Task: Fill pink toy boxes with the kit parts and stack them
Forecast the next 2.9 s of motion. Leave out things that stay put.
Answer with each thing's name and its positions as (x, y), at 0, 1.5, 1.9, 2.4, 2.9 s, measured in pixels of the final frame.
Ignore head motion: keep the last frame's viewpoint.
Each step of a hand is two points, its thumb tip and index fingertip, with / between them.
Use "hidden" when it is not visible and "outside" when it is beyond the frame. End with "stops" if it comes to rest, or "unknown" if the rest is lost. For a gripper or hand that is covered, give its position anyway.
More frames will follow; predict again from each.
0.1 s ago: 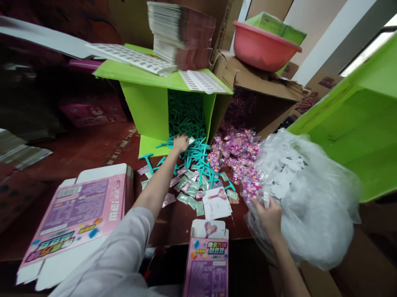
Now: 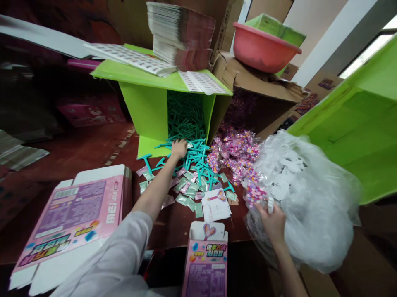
pink toy box: (207, 264) (207, 264) (207, 264) (207, 264) (207, 287)
bag of pink beads: (254, 193) (243, 218) (198, 212) (186, 213) (203, 228)
white plastic pegboard: (270, 205) (256, 238) (247, 228) (236, 221) (218, 229)
teal T-shaped tool: (185, 148) (213, 232) hidden hidden hidden
left hand: (188, 143)/(190, 144) (208, 243)/(201, 244) (198, 214)/(195, 206) (180, 213)/(177, 208) (203, 224)/(202, 218)
right hand: (256, 203)/(262, 204) (243, 227)/(251, 236) (249, 223)/(236, 215) (225, 225)/(228, 216) (221, 235)/(222, 242)

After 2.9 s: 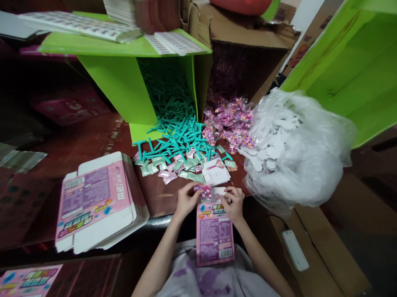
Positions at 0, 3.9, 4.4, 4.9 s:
pink toy box: (94, 199) (104, 211) (163, 193) (190, 213)
left hand: (204, 188)/(202, 184) (119, 242)/(121, 219) (153, 244)/(131, 217) (151, 221)/(167, 210)

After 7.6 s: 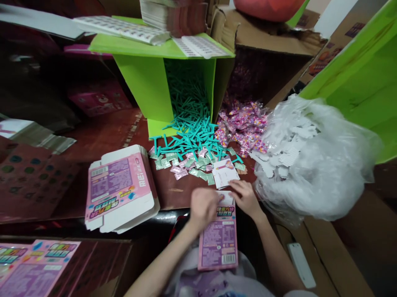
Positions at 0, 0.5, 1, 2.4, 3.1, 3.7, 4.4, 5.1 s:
bag of pink beads: hidden hidden (238, 139) (195, 180) (213, 191) (213, 199) (213, 209) hidden
white plastic pegboard: (259, 158) (257, 154) (250, 154) (232, 190) (228, 201) hidden hidden hidden
left hand: (219, 211)/(221, 200) (185, 170)/(188, 170) (192, 153)/(193, 154) (203, 191)/(194, 184) (208, 186)/(205, 178) (218, 206)/(216, 214) (208, 204)/(208, 190) (208, 205)/(206, 195)
right hand: (235, 187)/(232, 182) (255, 155)/(255, 150) (228, 140)/(232, 142) (244, 180)/(241, 181) (235, 193)/(233, 196) (240, 200)/(239, 197) (236, 203)/(230, 193) (229, 213)/(226, 195)

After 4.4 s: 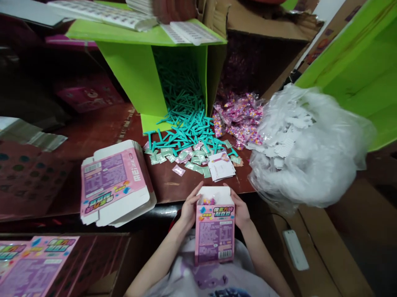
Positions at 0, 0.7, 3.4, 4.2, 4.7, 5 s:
pink toy box: (215, 229) (214, 230) (222, 244) (216, 224) outside outside
left hand: (204, 195)/(204, 182) (204, 196)/(202, 187) (226, 217)/(225, 214) (212, 226)/(212, 212) unknown
right hand: (232, 194)/(226, 185) (225, 203)/(222, 186) (242, 226)/(243, 222) (225, 216)/(229, 220) unknown

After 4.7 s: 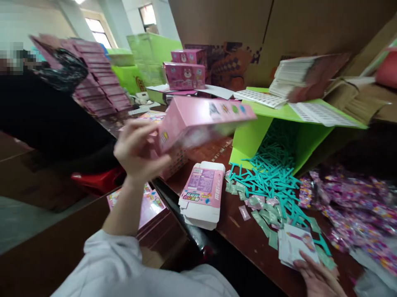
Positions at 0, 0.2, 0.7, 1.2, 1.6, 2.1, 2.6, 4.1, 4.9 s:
pink toy box: (205, 122) (148, 108) (147, 121) (147, 121) (147, 121) hidden hidden hidden hidden
pink toy box: (203, 190) (203, 190) (203, 190) (216, 201) (250, 239) (253, 280) (248, 282) (256, 294) outside
white instruction leaflet: (299, 247) (299, 247) (299, 247) (299, 247) (299, 247) (299, 247) (299, 247) (309, 241) (279, 263)
left hand: (178, 151)/(160, 125) (133, 120)/(122, 105) (150, 155)/(146, 147) unknown

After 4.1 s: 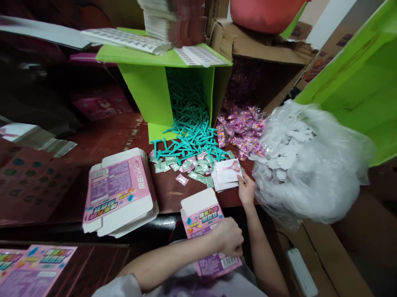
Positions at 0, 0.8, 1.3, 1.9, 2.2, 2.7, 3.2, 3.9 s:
white instruction leaflet: (228, 171) (215, 199) hidden hidden hidden hidden hidden hidden
bag of pink beads: hidden hidden hidden (249, 145) (247, 148) (246, 171) (242, 176) (214, 190)
white plastic pegboard: hidden hidden (276, 162) (250, 161) (245, 164) (263, 188) (265, 197) (244, 205)
teal T-shaped tool: hidden hidden hidden hidden hidden (175, 162) (199, 181) hidden
small pink sachet: (182, 179) (182, 179) (190, 183) (187, 182) (185, 181) hidden hidden hidden
left hand: (242, 250)/(235, 242) (235, 239)/(236, 233) (187, 187)/(188, 183) (186, 179)/(183, 178) (184, 180)/(184, 179) (188, 163)/(188, 162) (198, 181)/(200, 180) (205, 196)/(210, 187)
right hand: (239, 176)/(238, 173) (230, 191)/(226, 188) (272, 162)/(270, 159) (248, 144)/(251, 145) (246, 146)/(246, 149) (255, 169)/(261, 175) (256, 177)/(259, 182) (227, 187)/(233, 190)

